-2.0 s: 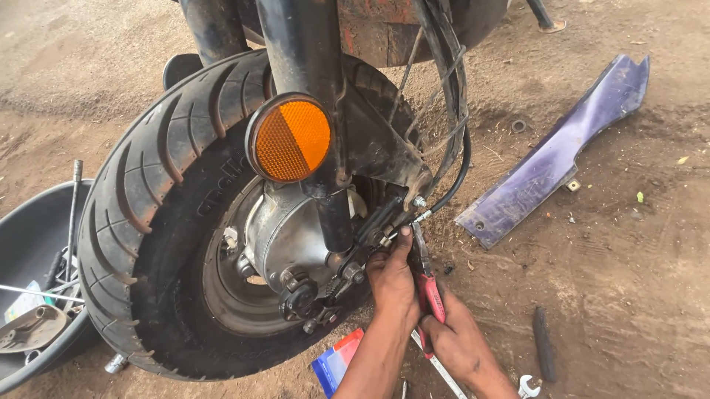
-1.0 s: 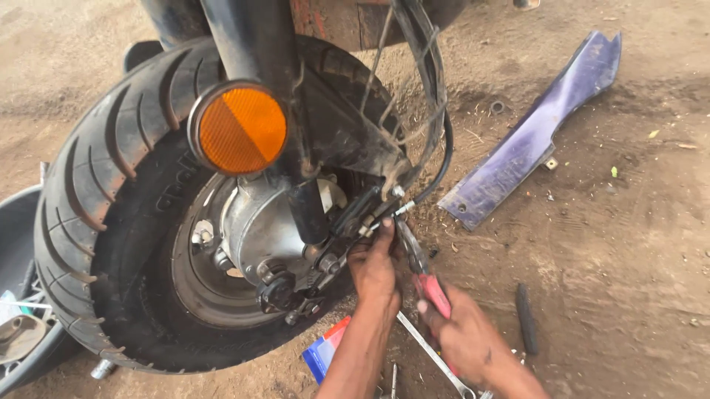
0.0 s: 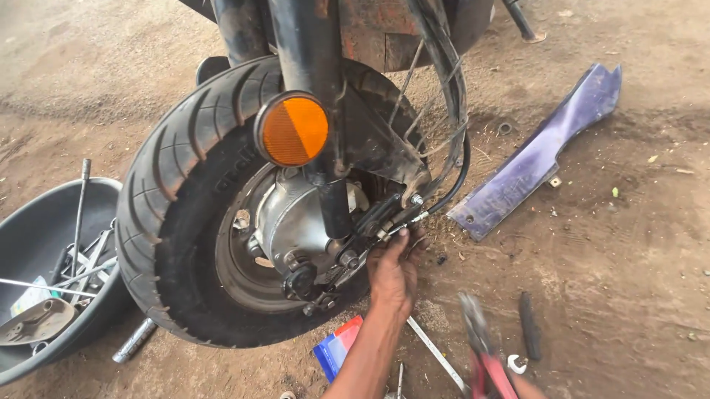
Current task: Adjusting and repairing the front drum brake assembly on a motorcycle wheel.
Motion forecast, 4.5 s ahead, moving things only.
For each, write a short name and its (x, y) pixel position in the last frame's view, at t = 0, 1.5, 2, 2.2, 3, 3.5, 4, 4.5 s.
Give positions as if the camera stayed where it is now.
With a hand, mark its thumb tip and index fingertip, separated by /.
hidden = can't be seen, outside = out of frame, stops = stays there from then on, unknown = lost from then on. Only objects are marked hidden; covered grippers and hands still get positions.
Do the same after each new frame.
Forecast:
red-handled pliers: hidden (458, 283) (510, 379) (502, 311) (467, 256) (507, 350) (502, 380) (502, 380)
left hand: (404, 232)/(403, 222) (406, 235)/(399, 226) (405, 234)/(409, 226) (406, 232)/(408, 224) (404, 233)/(405, 228) (415, 233)/(408, 230) (389, 292)/(388, 290) (300, 355)/(292, 353)

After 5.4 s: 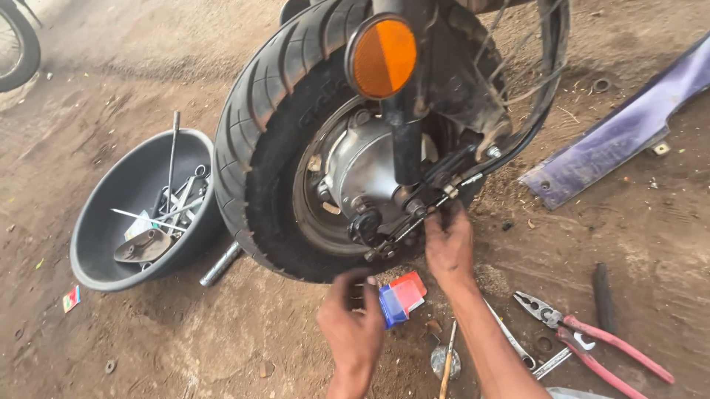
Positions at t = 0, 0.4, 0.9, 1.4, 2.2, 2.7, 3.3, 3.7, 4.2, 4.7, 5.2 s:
red-handled pliers: (570, 328) (570, 328) (570, 328) (570, 328) (570, 328) (570, 328) (570, 328) (583, 319) (563, 255) (525, 222) (523, 226)
brake cable with spring and metal end: (470, 181) (469, 179) (470, 178) (469, 176) (473, 174) (469, 180) (475, 171) (480, 170) (481, 174) (488, 171) (493, 170)
left hand: (380, 279)/(376, 261) (391, 255)/(377, 238) (396, 253)/(384, 240) (389, 255)/(377, 238) (391, 253)/(382, 238) (391, 252)/(379, 237) (393, 250)/(383, 235) (403, 269)/(386, 258) (507, 161)/(516, 161) (519, 159)/(522, 170) (521, 163)/(523, 173)
right hand: (430, 207)/(427, 196) (425, 210)/(428, 192) (407, 229)/(407, 214) (414, 222)/(418, 211) (499, 165)/(495, 167) (486, 165)/(478, 162) (474, 190)/(473, 180) (594, 367)/(602, 327) (576, 322)/(562, 270) (541, 273)/(544, 259) (535, 276)/(546, 252)

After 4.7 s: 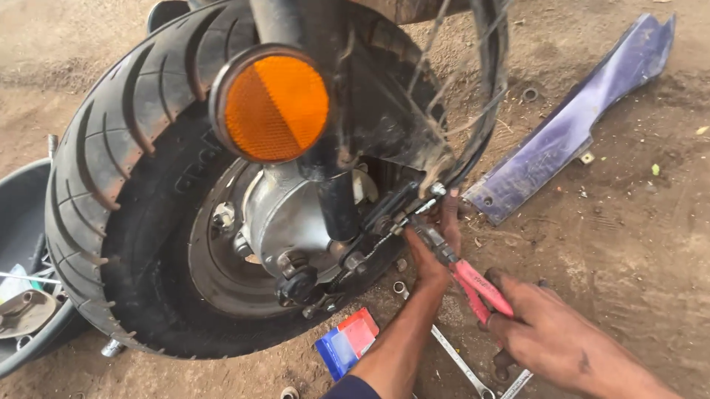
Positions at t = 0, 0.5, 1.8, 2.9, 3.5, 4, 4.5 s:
red-handled pliers: (466, 275) (462, 277) hidden hidden hidden outside outside
brake cable with spring and metal end: (424, 207) (428, 206) (425, 200) hidden (426, 216) (429, 215) (432, 222)
left hand: (454, 192)/(458, 202) (457, 196)/(460, 206) (456, 190)/(464, 205) (376, 247)/(385, 249) (410, 240)/(412, 238) (414, 240)/(423, 238) (418, 241)/(429, 250)

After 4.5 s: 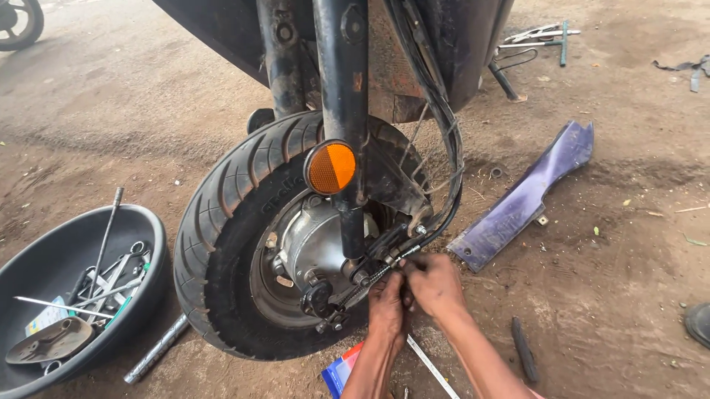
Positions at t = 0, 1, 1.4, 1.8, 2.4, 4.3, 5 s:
brake cable with spring and metal end: (409, 252) (397, 220) (397, 220) (397, 220) (397, 220) (397, 220) (409, 230)
left hand: (401, 270)/(409, 278) (302, 287)/(307, 275) (248, 206)/(156, 135) (230, 249)/(166, 180) outside (336, 329)/(337, 331) (342, 304)/(330, 294)
right hand: (399, 262)/(393, 267) (502, 322)/(497, 297) outside outside outside (628, 288)/(586, 279) (375, 264)/(364, 264)

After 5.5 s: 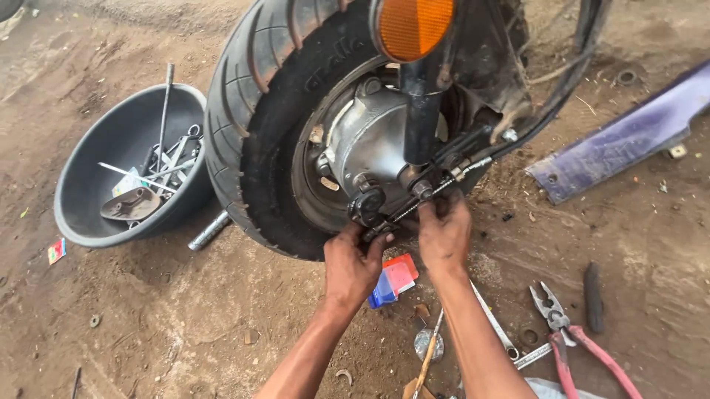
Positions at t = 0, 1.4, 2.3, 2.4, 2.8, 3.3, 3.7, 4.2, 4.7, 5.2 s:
left hand: (385, 236)/(376, 223) (392, 239)/(381, 218) (394, 232)/(387, 214) (395, 233)/(386, 220) (390, 230)/(385, 214) (390, 233)/(383, 217) (384, 233)/(380, 216) (386, 237)/(380, 217) (393, 231)/(384, 212) (389, 232)/(383, 210)
right hand: (421, 199)/(426, 183) (427, 198)/(425, 189) (503, 151)/(496, 146) (500, 149)/(490, 145) (487, 161)/(476, 162) (410, 206)/(404, 198) (434, 182)/(425, 176) (438, 188)/(432, 174) (439, 185)/(431, 180) (423, 193)/(416, 191)

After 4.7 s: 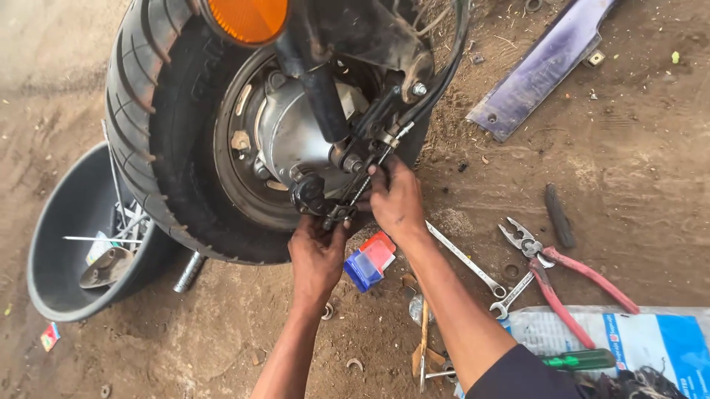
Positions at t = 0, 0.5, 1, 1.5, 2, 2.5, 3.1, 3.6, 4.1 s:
right hand: (374, 166)/(367, 163) (364, 177)/(358, 177) (374, 163)/(365, 167) (389, 156)/(382, 159) (423, 124)/(419, 120) (421, 131)/(415, 132) (451, 85)/(441, 80) (450, 82)/(460, 57) (470, 68)/(462, 67)

